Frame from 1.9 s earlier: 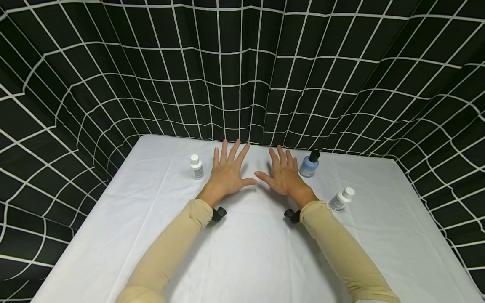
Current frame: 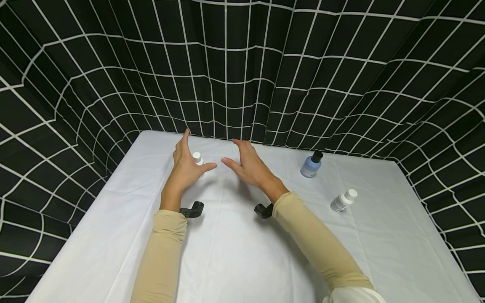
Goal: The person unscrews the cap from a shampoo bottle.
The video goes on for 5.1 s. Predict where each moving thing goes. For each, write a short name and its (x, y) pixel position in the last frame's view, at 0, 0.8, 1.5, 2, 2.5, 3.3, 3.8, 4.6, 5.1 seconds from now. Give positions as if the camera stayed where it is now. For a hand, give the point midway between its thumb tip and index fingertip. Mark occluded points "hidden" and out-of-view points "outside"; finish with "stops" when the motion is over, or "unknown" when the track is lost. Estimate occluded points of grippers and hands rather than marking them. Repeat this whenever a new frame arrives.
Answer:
small white bottle: (199, 162) (197, 165) (200, 166) (203, 166) (221, 165) (247, 167) (253, 170) (252, 173) (251, 174)
white bottle cap: (197, 156) (197, 156) (201, 158) (204, 158) (224, 156) (252, 158) (259, 162) (260, 166) (259, 167)
left hand: (206, 147) (205, 162) (211, 169) (213, 168) (231, 165) (258, 169) (263, 173) (263, 176) (262, 179)
right hand: (233, 149) (210, 156) (205, 159) (208, 159) (228, 157) (255, 160) (261, 163) (259, 168) (259, 170)

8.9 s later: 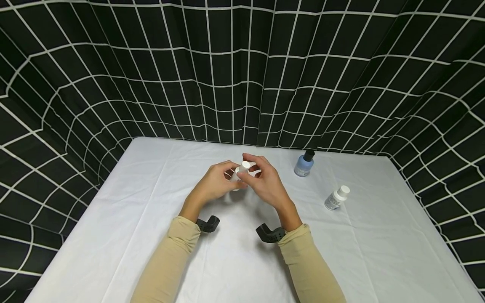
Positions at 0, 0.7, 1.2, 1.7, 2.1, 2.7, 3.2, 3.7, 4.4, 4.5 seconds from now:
small white bottle: (238, 175) (237, 174) (239, 175) (239, 176) (239, 176) (240, 178) (241, 178) (241, 178) (236, 169) (233, 166)
left hand: (251, 178) (249, 176) (251, 178) (252, 178) (252, 178) (254, 180) (254, 180) (255, 181) (247, 170) (244, 167)

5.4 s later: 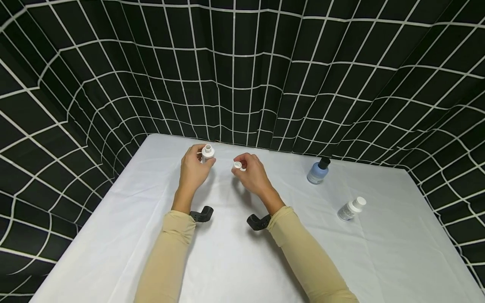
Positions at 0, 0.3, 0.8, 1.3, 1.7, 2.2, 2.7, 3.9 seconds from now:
small white bottle: (207, 155) (203, 158) (198, 159) (198, 160) (199, 161) (203, 163) stops
white bottle cap: (237, 165) (227, 163) (219, 169) (218, 171) stops
left hand: (215, 152) (210, 155) (204, 156) (204, 158) (205, 160) (205, 153) (214, 146) (285, 158)
right hand: (238, 165) (228, 164) (220, 170) (219, 174) (219, 174) (233, 172) (264, 166) (346, 169)

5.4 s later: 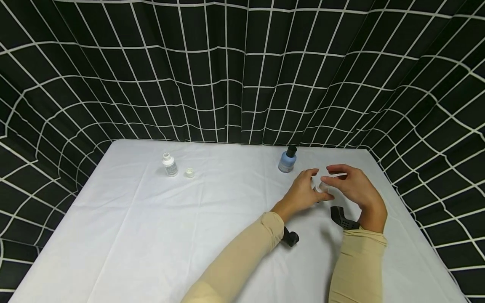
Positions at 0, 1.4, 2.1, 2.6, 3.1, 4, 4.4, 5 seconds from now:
small white bottle: (322, 189) (303, 183) (276, 176) (260, 174) (256, 170) (256, 169) (257, 172) (254, 172)
white bottle cap: (324, 184) (308, 172) (282, 167) (266, 166) (263, 161) (264, 163) (264, 165) (258, 163)
left hand: (331, 182) (314, 184) (287, 177) (272, 174) (269, 171) (270, 170) (271, 174) (266, 177)
right hand: (329, 173) (307, 173) (281, 166) (266, 165) (264, 160) (263, 163) (264, 166) (260, 162)

